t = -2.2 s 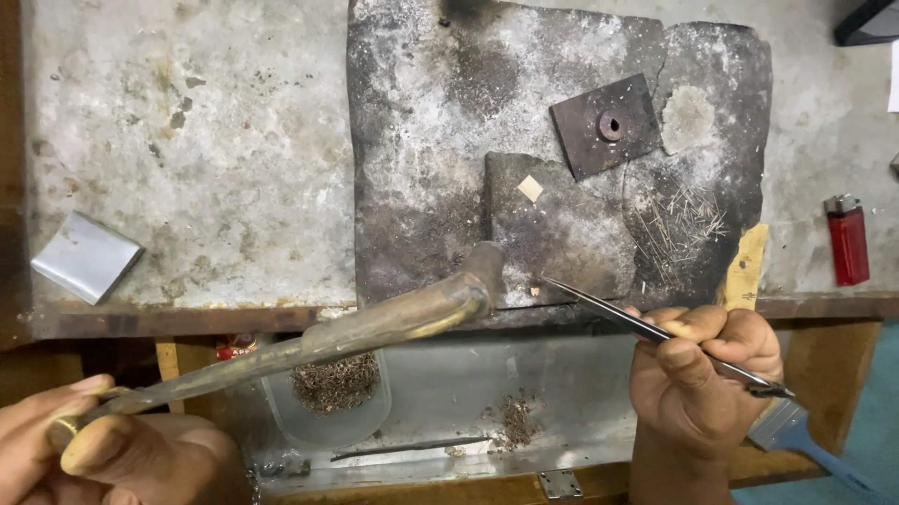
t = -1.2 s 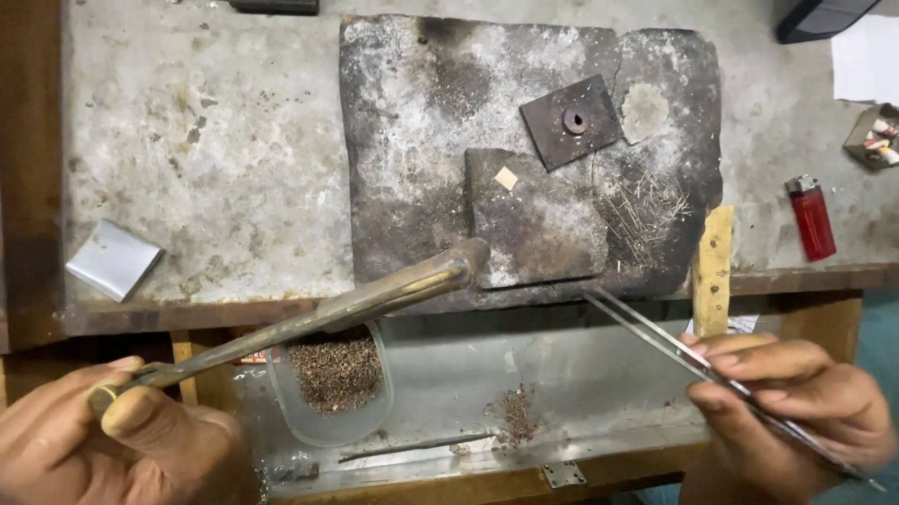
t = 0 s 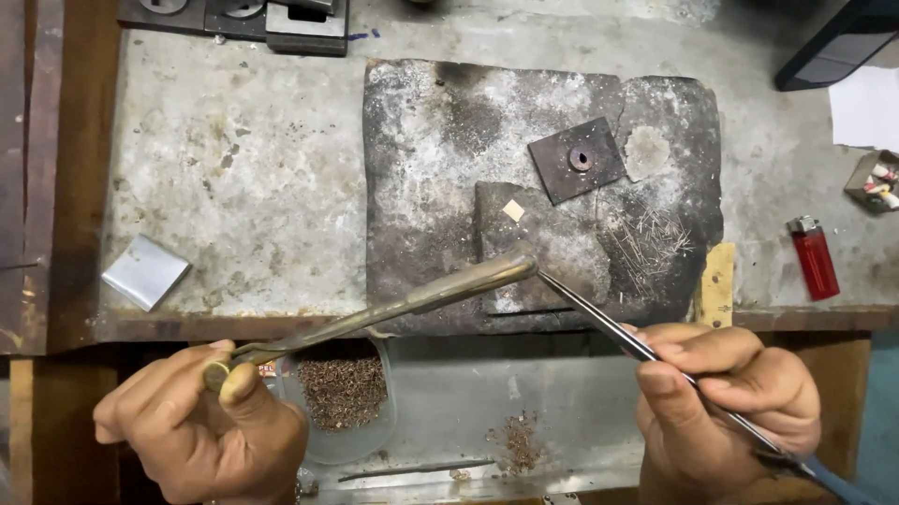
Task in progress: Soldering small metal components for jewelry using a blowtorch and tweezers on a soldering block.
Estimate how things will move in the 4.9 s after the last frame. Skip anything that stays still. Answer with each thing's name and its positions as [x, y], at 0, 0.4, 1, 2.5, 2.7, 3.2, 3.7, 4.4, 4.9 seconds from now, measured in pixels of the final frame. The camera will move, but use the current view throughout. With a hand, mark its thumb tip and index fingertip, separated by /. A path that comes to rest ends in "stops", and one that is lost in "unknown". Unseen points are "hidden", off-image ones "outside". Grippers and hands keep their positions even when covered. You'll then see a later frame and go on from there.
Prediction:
brass blowtorch: [382, 313] [382, 303] [383, 303] [379, 310] [379, 310] [379, 310] [376, 313] [326, 361] [336, 359]
steel tweezers: [667, 368] [652, 320] [649, 317] [635, 318] [636, 318] [636, 318] [636, 319] [645, 340] [638, 342]
left hand: [233, 366]/[214, 365] [232, 355]/[218, 352] [234, 358]/[216, 353] [234, 359]/[216, 367] [233, 359]/[214, 364] [232, 362]/[216, 364] [228, 362]/[212, 367] [145, 395]/[129, 386] [167, 380]/[158, 371]
right hand: [656, 378]/[709, 392] [648, 321]/[692, 346] [646, 315]/[683, 339] [627, 316]/[673, 344] [627, 316]/[669, 341] [629, 316]/[670, 341] [626, 318]/[666, 340] [651, 349]/[684, 351] [645, 352]/[676, 353]

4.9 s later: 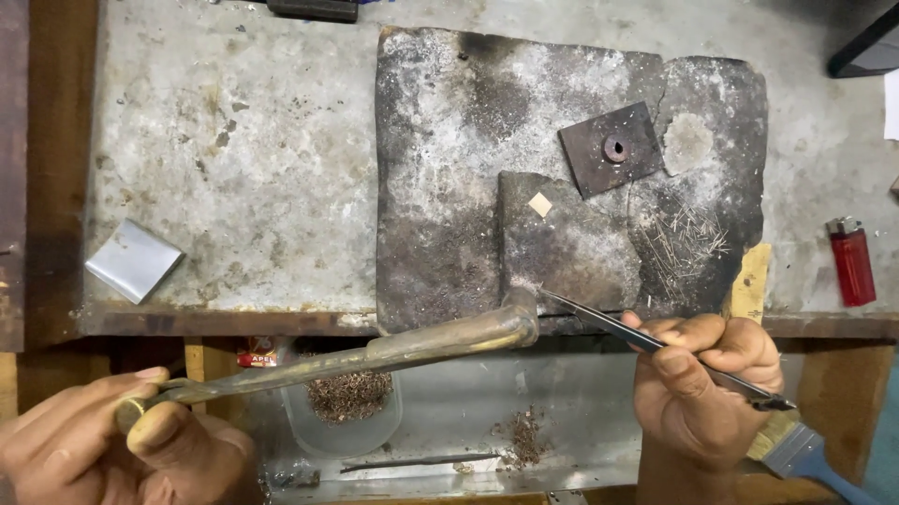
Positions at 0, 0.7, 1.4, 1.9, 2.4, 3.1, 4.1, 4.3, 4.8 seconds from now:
brass blowtorch: [341, 362] [351, 364] [350, 366] [350, 366] [325, 359] [342, 361] [314, 353] stops
left hand: [154, 390]/[146, 374] [155, 393]/[159, 382] [153, 383]/[166, 374] [152, 388]/[160, 372] [121, 412]/[106, 393] [142, 402]/[133, 385] [110, 404]/[93, 391] [109, 410]/[97, 397] [111, 404]/[93, 391]
right hand: [672, 360]/[708, 364] [670, 371]/[712, 364] [666, 371]/[704, 365] [666, 372]/[704, 366] [667, 372]/[703, 362] [669, 366]/[706, 359] [669, 364]/[704, 359] [672, 361]/[707, 356] [698, 356]/[722, 353]

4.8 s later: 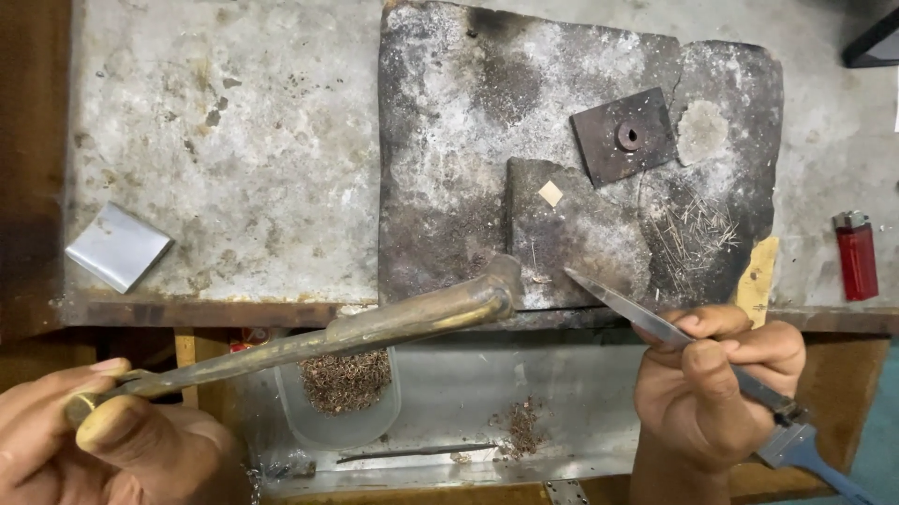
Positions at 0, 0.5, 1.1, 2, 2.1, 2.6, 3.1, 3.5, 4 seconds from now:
brass blowtorch: [309, 344] [315, 345] [365, 353] [364, 344] [357, 346] [300, 351] [288, 350] [336, 348] [377, 347]
steel tweezers: [681, 342] [672, 359] [665, 362] [668, 365] [666, 366] [664, 365] [661, 360] [669, 358] [673, 358]
left hand: [96, 403]/[77, 387] [102, 409]/[84, 389] [165, 387]/[158, 377] [164, 377]/[171, 370] [153, 380]/[168, 365] [86, 406]/[70, 398] [65, 416]/[62, 402] [130, 395]/[115, 378] [181, 387]/[165, 378]
right hand: [706, 351]/[731, 348] [662, 375]/[708, 379] [652, 375]/[697, 380] [652, 375]/[700, 380] [655, 378]/[700, 380] [660, 379]/[701, 381] [657, 374]/[696, 377] [672, 376]/[711, 379] [676, 373]/[710, 373]

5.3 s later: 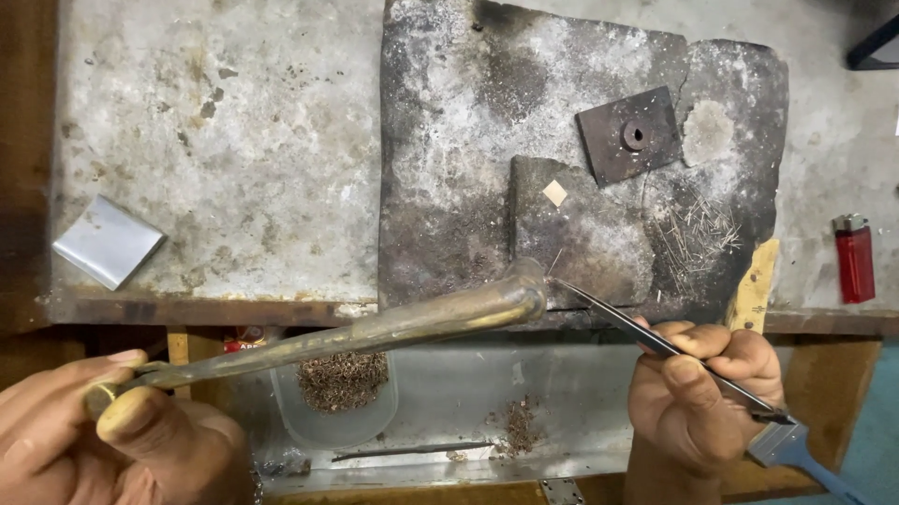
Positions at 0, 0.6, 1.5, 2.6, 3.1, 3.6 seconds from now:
brass blowtorch: [330, 341] [366, 352] [324, 346] [281, 333] [276, 321] [270, 319]
steel tweezers: [671, 349] [673, 351] [675, 348] [663, 357] [662, 353] [642, 458]
left hand: [121, 401]/[97, 383] [155, 373]/[173, 361] [101, 390]/[83, 383] [58, 402]/[70, 386] [50, 399]/[52, 383] [29, 429]/[45, 397]
right hand: [680, 367]/[718, 364] [682, 367]/[719, 359] [686, 360]/[718, 355] [665, 385]/[705, 376] [668, 379]/[706, 371] [616, 465]/[652, 474]

